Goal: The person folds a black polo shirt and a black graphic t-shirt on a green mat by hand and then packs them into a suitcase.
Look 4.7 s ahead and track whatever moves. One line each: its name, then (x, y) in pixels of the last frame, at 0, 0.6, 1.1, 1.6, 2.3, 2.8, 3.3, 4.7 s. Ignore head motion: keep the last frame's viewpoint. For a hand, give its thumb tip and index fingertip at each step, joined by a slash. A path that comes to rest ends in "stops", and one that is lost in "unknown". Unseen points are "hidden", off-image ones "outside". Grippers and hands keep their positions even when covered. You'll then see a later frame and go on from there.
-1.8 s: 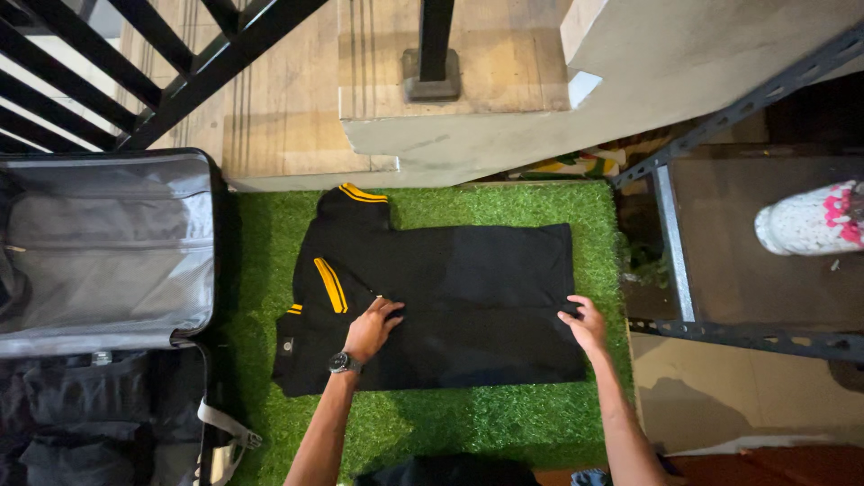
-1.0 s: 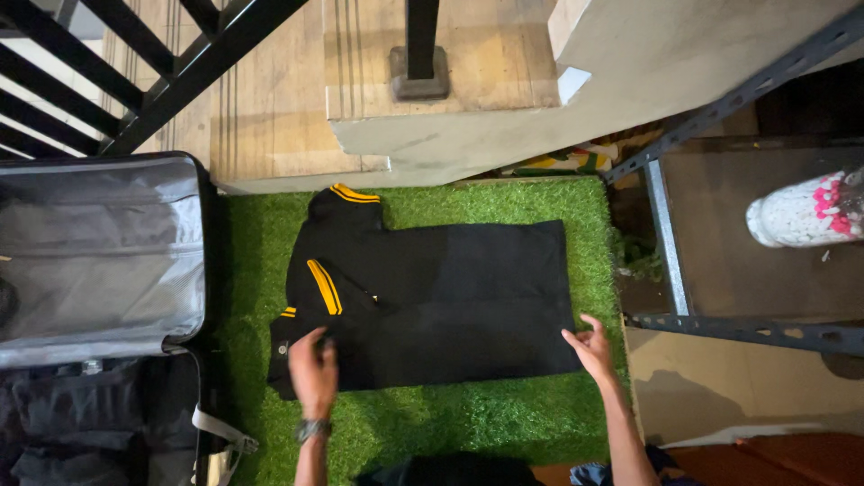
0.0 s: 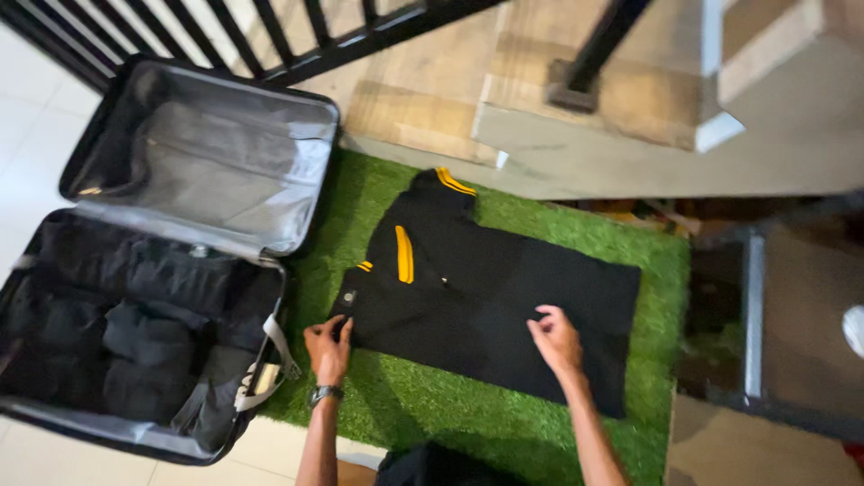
left hand: (351, 323)/(341, 318) (339, 308)/(333, 311) (355, 314)/(348, 317) (356, 311)/(343, 299) (397, 340)/(390, 313) (397, 331)/(387, 304) (370, 313)/(376, 303) (376, 279)/(366, 274)
right hand: (530, 322)/(541, 309) (399, 270)/(405, 259) (448, 239)/(443, 222) (441, 242)/(448, 230) (441, 233)/(450, 231) (439, 230)/(447, 231) (411, 285)/(404, 271) (459, 304)/(461, 315)

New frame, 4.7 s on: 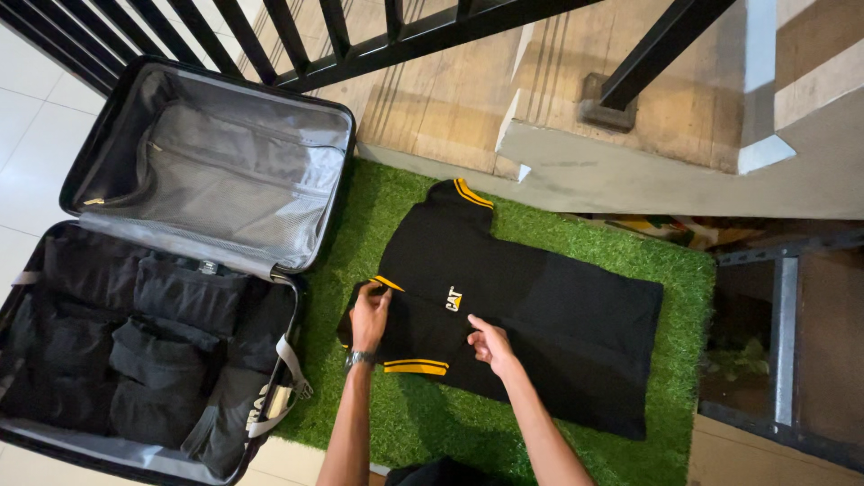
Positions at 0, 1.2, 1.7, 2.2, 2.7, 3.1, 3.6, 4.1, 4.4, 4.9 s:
black polo shirt with yellow trim: (502, 319) (497, 321) (500, 319) (503, 316) (503, 316) (501, 312) (508, 310) (498, 335) (505, 341) (498, 336)
left hand: (388, 292)/(377, 286) (381, 327)/(385, 343) (377, 339)/(371, 318) (423, 334)/(419, 307) (421, 333)/(416, 307) (368, 334)/(339, 322) (368, 327)/(342, 321) (351, 369)/(321, 360) (383, 345)/(380, 323) (442, 350)/(444, 329)
right hand: (472, 317)/(473, 328) (457, 336)/(447, 347) (454, 348)/(478, 335) (441, 347)/(462, 317) (590, 385)/(615, 364) (635, 400)/(652, 404) (632, 407)/(630, 403) (633, 430)/(641, 430) (653, 385)/(659, 375) (624, 368)/(635, 364)

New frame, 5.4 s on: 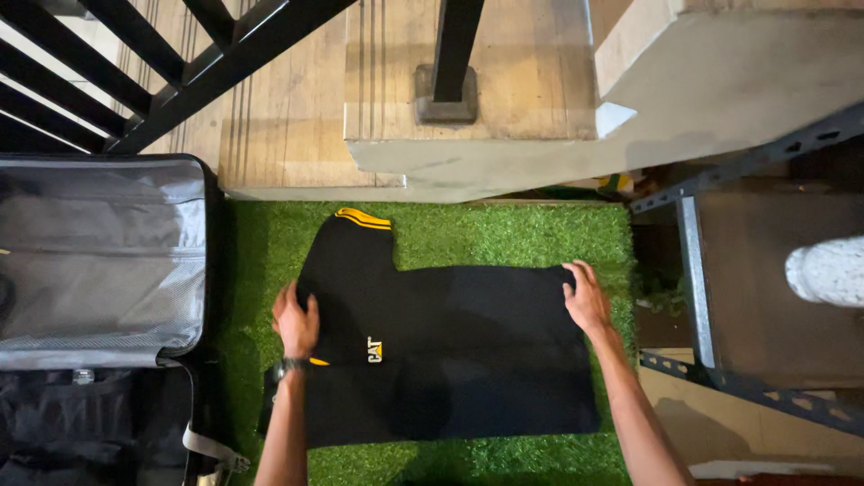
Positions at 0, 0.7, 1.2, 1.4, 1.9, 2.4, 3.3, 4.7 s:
black polo shirt with yellow trim: (435, 348) (430, 348) (432, 384) (431, 378) (430, 379) (431, 383) stops
left hand: (313, 295)/(292, 277) (289, 286)/(278, 284) (278, 399)/(276, 392) (294, 399)/(286, 392) (287, 407)/(283, 401) (269, 411)/(274, 390) (284, 362)/(277, 364) (305, 377)/(302, 375)
right hand: (564, 285)/(568, 266) (566, 300)/(569, 286) (579, 387)/(579, 379) (571, 393)/(567, 385) (581, 401)/(572, 394) (577, 403)/(569, 391) (405, 393)/(404, 384) (375, 383)/(375, 373)

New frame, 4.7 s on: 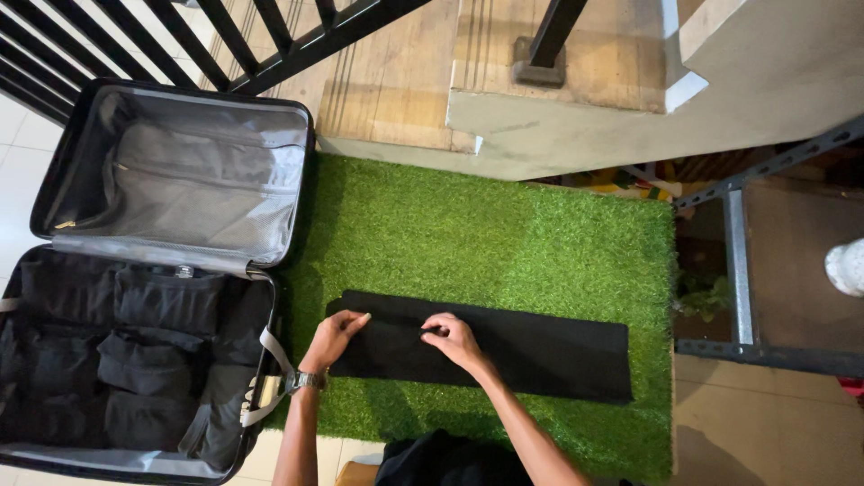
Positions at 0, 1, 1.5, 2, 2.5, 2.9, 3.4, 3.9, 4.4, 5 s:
left hand: (364, 321)/(361, 320) (382, 321)/(371, 296) (385, 359)/(401, 329) (368, 360)/(387, 332) (367, 379)/(388, 337) (423, 329)/(420, 305) (457, 331)/(449, 308) (482, 340)/(479, 311) (502, 387)/(508, 359) (507, 381)/(508, 370)
right hand: (425, 337)/(426, 329) (415, 361)/(424, 324) (503, 379)/(496, 356) (609, 393)/(606, 378) (618, 393)/(608, 381) (595, 331)/(606, 312) (535, 320)/(545, 302) (523, 337)/(541, 312) (607, 341)/(632, 320) (488, 388)/(487, 376)

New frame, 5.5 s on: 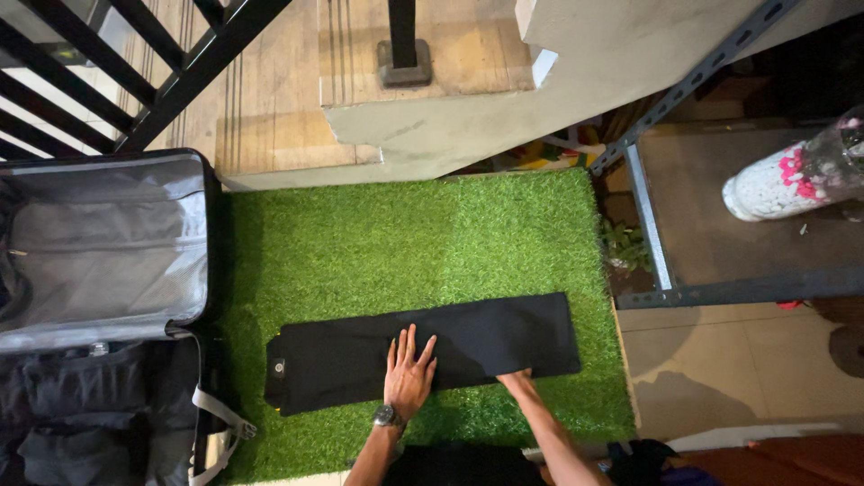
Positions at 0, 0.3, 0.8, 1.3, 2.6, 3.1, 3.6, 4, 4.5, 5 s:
black polo shirt with yellow trim: (424, 352) (424, 351) (421, 355) (426, 350) (357, 357) stops
left hand: (433, 361)/(432, 334) (432, 362)/(433, 334) (456, 380)/(460, 354) (461, 379)/(465, 360) (304, 346)/(295, 338) (300, 350)/(296, 343) (303, 348)/(294, 345) (299, 347)/(288, 348) (306, 363)/(286, 355) (303, 366)/(288, 362)
right hand: (486, 344)/(499, 324) (521, 334)/(540, 315) (571, 321)/(584, 319) (550, 320)/(557, 309) (406, 352)/(414, 325) (385, 354)/(394, 323) (422, 314)/(424, 297) (412, 299)/(416, 303) (414, 303)/(430, 316) (415, 302)/(438, 318)

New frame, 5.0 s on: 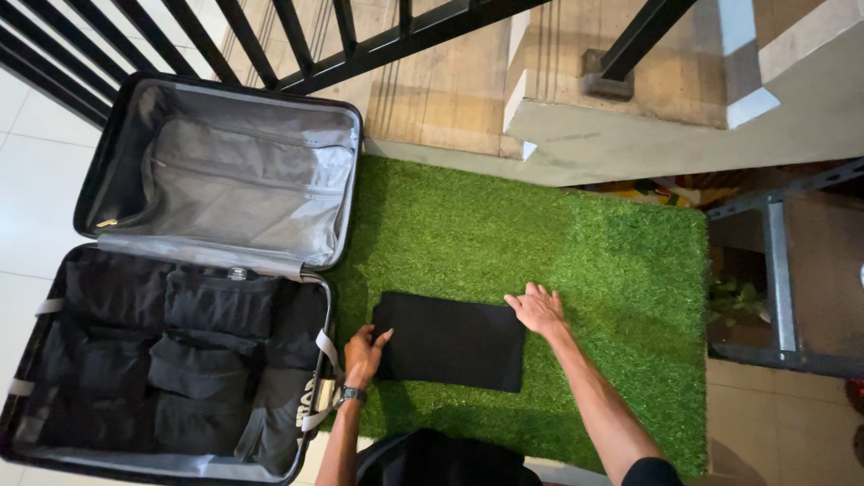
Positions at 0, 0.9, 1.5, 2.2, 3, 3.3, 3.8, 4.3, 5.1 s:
black polo shirt with yellow trim: (448, 342) (445, 341) (477, 371) (483, 386) (473, 369) (470, 372) (473, 374) (465, 369) (451, 350)
left hand: (390, 333)/(372, 326) (509, 401)/(509, 356) (499, 443)/(502, 418) (520, 469)/(483, 429) (472, 407)/(469, 409) (468, 405)/(466, 412) (469, 407)/(470, 412) (500, 443)/(472, 392) (428, 370)/(410, 368)
right hand: (505, 296)/(524, 317) (511, 324)/(508, 315) (557, 411)/(540, 348) (529, 399)/(508, 391) (501, 354)/(503, 336) (502, 364)/(507, 333) (515, 415)/(483, 392) (509, 401)/(478, 388) (471, 346)/(459, 324)

